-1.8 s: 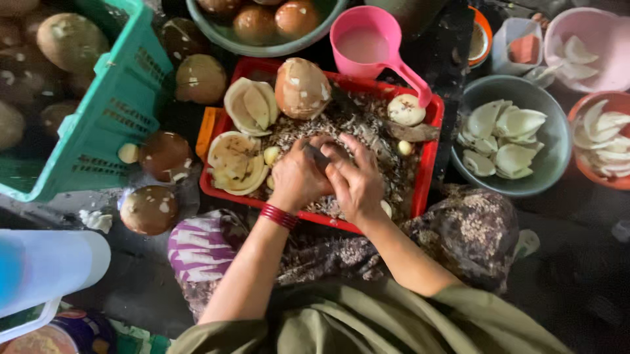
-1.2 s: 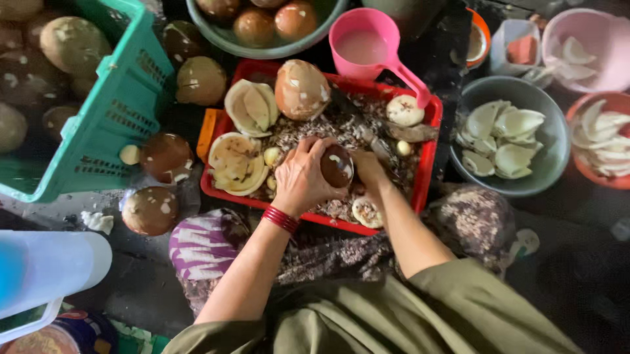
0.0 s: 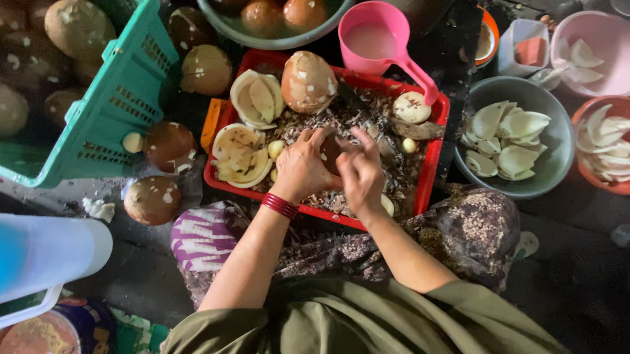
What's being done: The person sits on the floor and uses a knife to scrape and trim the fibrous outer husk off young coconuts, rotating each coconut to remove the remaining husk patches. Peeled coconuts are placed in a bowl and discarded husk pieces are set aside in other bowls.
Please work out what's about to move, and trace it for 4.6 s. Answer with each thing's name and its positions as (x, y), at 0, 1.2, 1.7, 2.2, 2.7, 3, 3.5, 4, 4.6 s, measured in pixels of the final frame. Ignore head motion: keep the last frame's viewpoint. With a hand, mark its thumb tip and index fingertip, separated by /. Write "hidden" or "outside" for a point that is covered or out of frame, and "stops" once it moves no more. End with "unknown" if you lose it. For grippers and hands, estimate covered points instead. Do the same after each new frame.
small dark metal paring knife: (345, 145) (380, 139) (373, 128) (370, 127) (363, 130) (360, 133) (355, 147) (353, 146) (327, 160)
left hand: (344, 177)/(332, 128) (344, 189)/(335, 133) (344, 191)/(323, 125) (344, 189)/(324, 130) (345, 189)/(324, 129) (345, 188)/(324, 129) (345, 188)/(324, 131) (345, 190)/(325, 131) (344, 184)/(323, 132)
right hand: (352, 150)/(348, 139) (479, 97)/(488, 88) (381, 136)/(372, 137) (374, 139)/(359, 137) (367, 144)/(355, 139) (364, 148)/(354, 147) (358, 154)/(349, 153) (357, 153)/(350, 156) (347, 160)/(344, 155)

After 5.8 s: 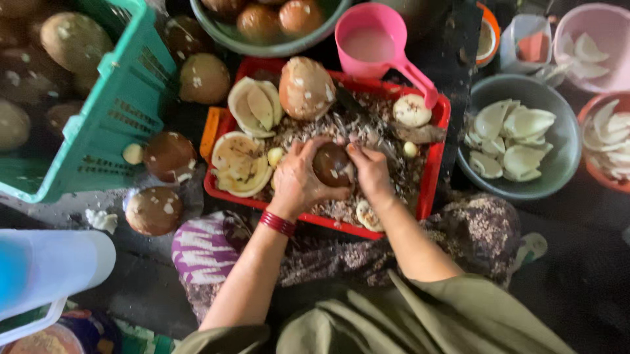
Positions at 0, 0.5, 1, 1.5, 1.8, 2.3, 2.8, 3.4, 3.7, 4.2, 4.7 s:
small dark metal paring knife: (345, 136) (346, 137) (331, 156) (344, 151) (343, 128) (317, 155) (351, 137) (352, 134) (351, 132) (345, 138) (319, 168)
left hand: (346, 193)/(327, 139) (350, 198)/(329, 139) (342, 178)/(331, 135) (345, 177)/(329, 134) (344, 195)/(332, 142) (346, 192)/(327, 133) (345, 189)/(329, 131) (347, 190)/(327, 134) (348, 198)/(328, 137) (341, 197)/(329, 140) (344, 184)/(335, 137)
right hand: (346, 150)/(336, 151) (353, 145)/(342, 148) (339, 161)/(337, 149) (346, 168)/(348, 149) (346, 145)/(342, 143) (343, 156)/(345, 148) (357, 152)/(356, 145) (358, 142)/(350, 138) (358, 148)/(349, 140) (348, 146)/(338, 143) (339, 164)/(336, 156)

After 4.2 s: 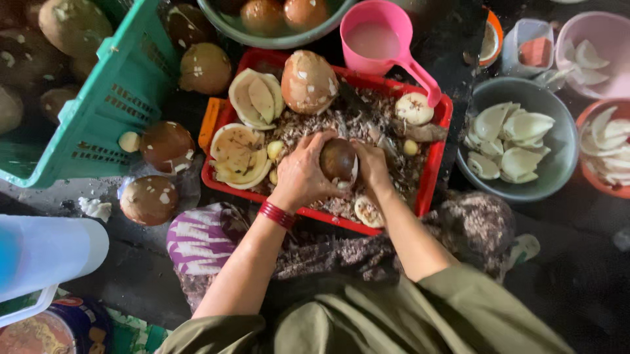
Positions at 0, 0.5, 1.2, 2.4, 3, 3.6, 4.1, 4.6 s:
small dark metal paring knife: (346, 133) (320, 163) (345, 137) (346, 131) (321, 158) (349, 125) (313, 159) (338, 141)
left hand: (341, 192)/(331, 135) (344, 179)/(337, 131) (345, 181)/(333, 131) (346, 190)/(334, 136) (347, 178)/(337, 127) (342, 194)/(336, 137) (345, 178)/(334, 133) (345, 191)/(330, 136)
right hand: (350, 141)/(340, 138) (340, 159)/(338, 150) (346, 148)/(346, 139) (350, 145)/(350, 145) (343, 164)/(343, 155) (350, 142)/(346, 140) (341, 153)/(341, 142) (351, 160)/(344, 154)

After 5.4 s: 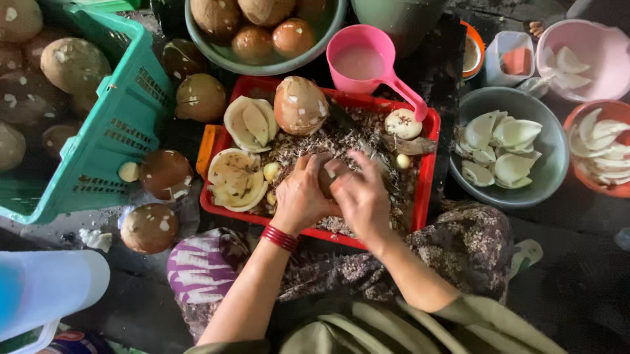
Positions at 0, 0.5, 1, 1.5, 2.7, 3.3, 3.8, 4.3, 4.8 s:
small dark metal paring knife: (332, 171) (329, 158) (335, 146) (335, 150) (337, 148) (341, 156) (315, 173) (327, 155) (339, 138)
left hand: (343, 194)/(331, 153) (341, 205)/(332, 156) (344, 204)/(328, 153) (343, 208)/(328, 154) (341, 206)/(328, 152) (339, 198)/(325, 147) (342, 200)/(323, 149) (338, 205)/(328, 152) (341, 205)/(327, 153)
right hand: (344, 180)/(342, 171) (337, 174)/(337, 170) (345, 163)/(340, 161) (338, 163)/(336, 157) (339, 159)/(337, 155) (348, 172)/(342, 171) (329, 179)/(328, 165) (344, 165)/(333, 171) (342, 152)/(331, 157)

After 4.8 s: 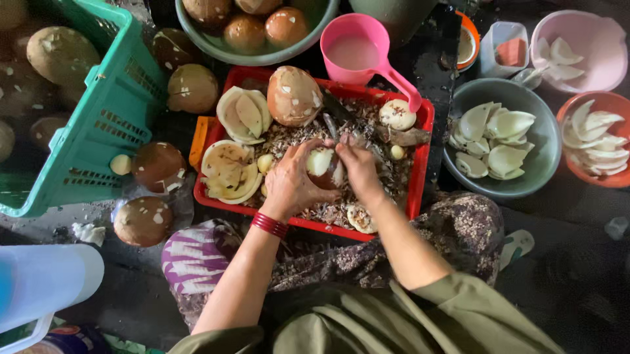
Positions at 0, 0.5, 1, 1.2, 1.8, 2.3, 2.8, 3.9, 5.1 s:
small dark metal paring knife: (333, 130) (326, 134) (350, 137) (314, 161) (339, 125) (352, 131) (310, 162) (312, 165) (343, 125)
left hand: (335, 197)/(321, 144) (334, 199)/(321, 145) (335, 208)/(324, 154) (337, 189)/(318, 142) (334, 200)/(325, 152) (340, 202)/(329, 154) (341, 193)/(320, 152) (335, 182)/(320, 136) (342, 187)/(310, 150)
right hand: (336, 144)/(325, 148) (334, 147)/(333, 147) (354, 152)/(343, 151) (334, 158)/(331, 157) (337, 145)/(332, 138) (357, 151)/(350, 149) (331, 162)/(330, 150) (336, 157)/(333, 160) (351, 149)/(342, 143)

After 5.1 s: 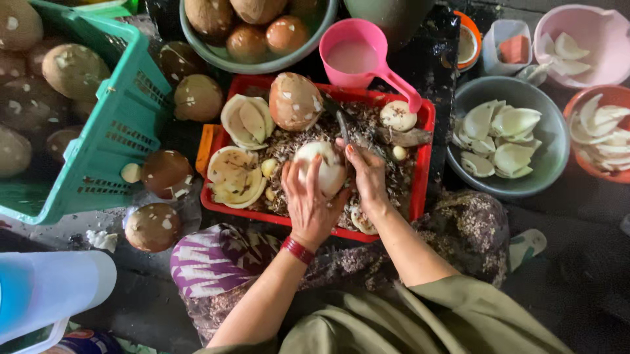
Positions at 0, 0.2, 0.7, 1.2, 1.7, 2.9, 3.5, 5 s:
small dark metal paring knife: (344, 129) (341, 131) (331, 161) (332, 123) (335, 129) (335, 134) (338, 141) (330, 136)
left hand: (345, 190)/(311, 154) (340, 200)/(306, 146) (338, 186)/(319, 144) (338, 197)/(326, 147) (341, 196)/(322, 146) (339, 194)/(330, 151) (330, 199)/(305, 147) (339, 200)/(323, 153)
right hand: (353, 153)/(343, 147) (348, 149)/(337, 148) (341, 156)/(336, 150) (344, 147)/(335, 143) (341, 152)/(334, 146) (343, 150)/(343, 151) (350, 150)/(340, 148) (337, 150)/(331, 153)

